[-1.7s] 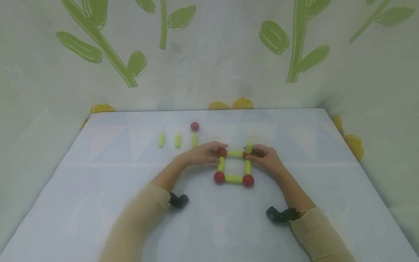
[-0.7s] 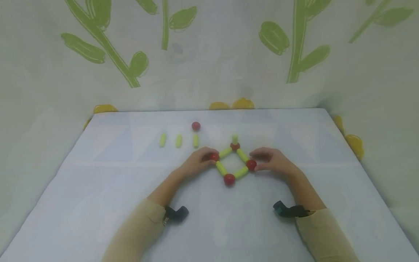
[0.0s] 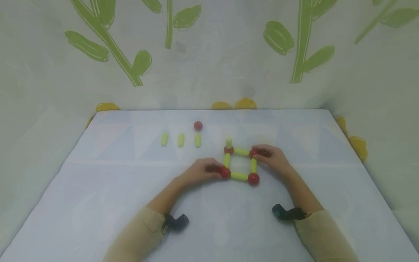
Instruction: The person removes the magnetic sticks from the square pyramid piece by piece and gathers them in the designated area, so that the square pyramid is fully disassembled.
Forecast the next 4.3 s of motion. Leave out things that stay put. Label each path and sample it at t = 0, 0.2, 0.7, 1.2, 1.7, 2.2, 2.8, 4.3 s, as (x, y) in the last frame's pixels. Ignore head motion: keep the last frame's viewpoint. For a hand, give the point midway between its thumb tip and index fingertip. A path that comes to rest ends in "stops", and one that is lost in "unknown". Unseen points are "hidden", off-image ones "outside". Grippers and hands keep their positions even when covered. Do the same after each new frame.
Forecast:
yellow-green magnetic stick: (229, 143) (229, 146) (229, 146) (229, 143) (221, 135) (212, 137) (186, 137) (150, 139)
left hand: (222, 173) (224, 174) (228, 143) (232, 145) (223, 134) (213, 138) (188, 137) (149, 139)

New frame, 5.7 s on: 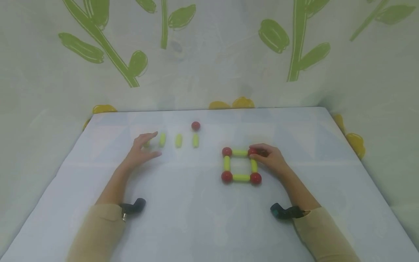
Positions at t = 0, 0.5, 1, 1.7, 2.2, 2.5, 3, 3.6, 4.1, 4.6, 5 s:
red magnetic ball: (227, 177) (227, 177) (227, 177) (227, 177) (226, 179) (224, 172) (212, 156) (197, 139) (182, 124) stops
left hand: (157, 142) (185, 150) (217, 166) (229, 182) (229, 183) (227, 176) (216, 158) (198, 138) (184, 123) stops

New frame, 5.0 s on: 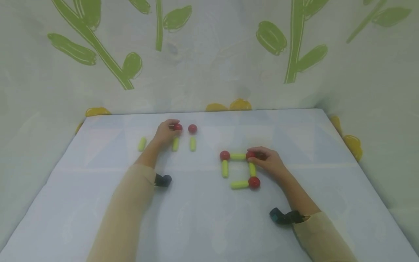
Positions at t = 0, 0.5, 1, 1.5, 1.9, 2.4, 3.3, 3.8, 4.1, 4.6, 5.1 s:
yellow-green magnetic stick: (240, 185) (240, 185) (240, 185) (240, 185) (240, 186) (240, 188) (220, 187) (199, 172) (192, 167) stops
left hand: (178, 126) (177, 122) (207, 146) (241, 182) (245, 192) (244, 195) (223, 189) (202, 175) (195, 167) stops

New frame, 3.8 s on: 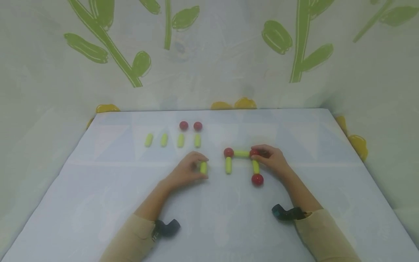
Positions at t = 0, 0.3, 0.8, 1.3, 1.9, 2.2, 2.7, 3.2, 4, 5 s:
yellow-green magnetic stick: (204, 168) (197, 163) stops
yellow-green magnetic stick: (228, 165) (228, 165) (228, 165) (228, 165) (228, 165) (228, 165) (228, 167) (231, 168) (224, 173) (181, 163)
left hand: (206, 170) (200, 163) (198, 161) (198, 161) (212, 162) (228, 168) (231, 167) (232, 172) (225, 176) (181, 163)

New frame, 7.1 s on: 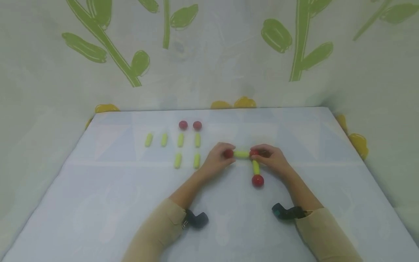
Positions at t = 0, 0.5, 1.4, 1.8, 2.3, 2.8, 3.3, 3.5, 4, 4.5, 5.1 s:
red magnetic ball: (228, 154) (228, 158) (226, 148) (218, 144) (196, 136) (174, 127) (164, 124) stops
left hand: (234, 155) (234, 159) (229, 148) (218, 145) (197, 137) (175, 126) (163, 123) (163, 125) (163, 123) (161, 120) (195, 139)

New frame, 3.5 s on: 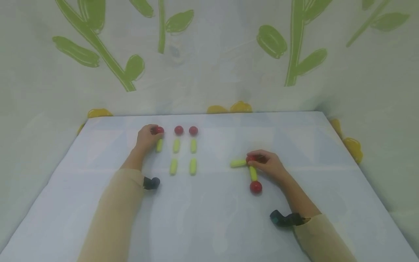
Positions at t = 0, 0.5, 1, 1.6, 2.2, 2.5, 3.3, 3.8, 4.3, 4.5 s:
red magnetic ball: (256, 187) (256, 187) (256, 187) (256, 187) (256, 187) (255, 187) (249, 185) (227, 170) (206, 161) (198, 158)
left hand: (158, 129) (158, 127) (156, 125) (191, 144) (246, 178) (259, 190) (252, 188) (229, 171) (208, 161) (200, 157)

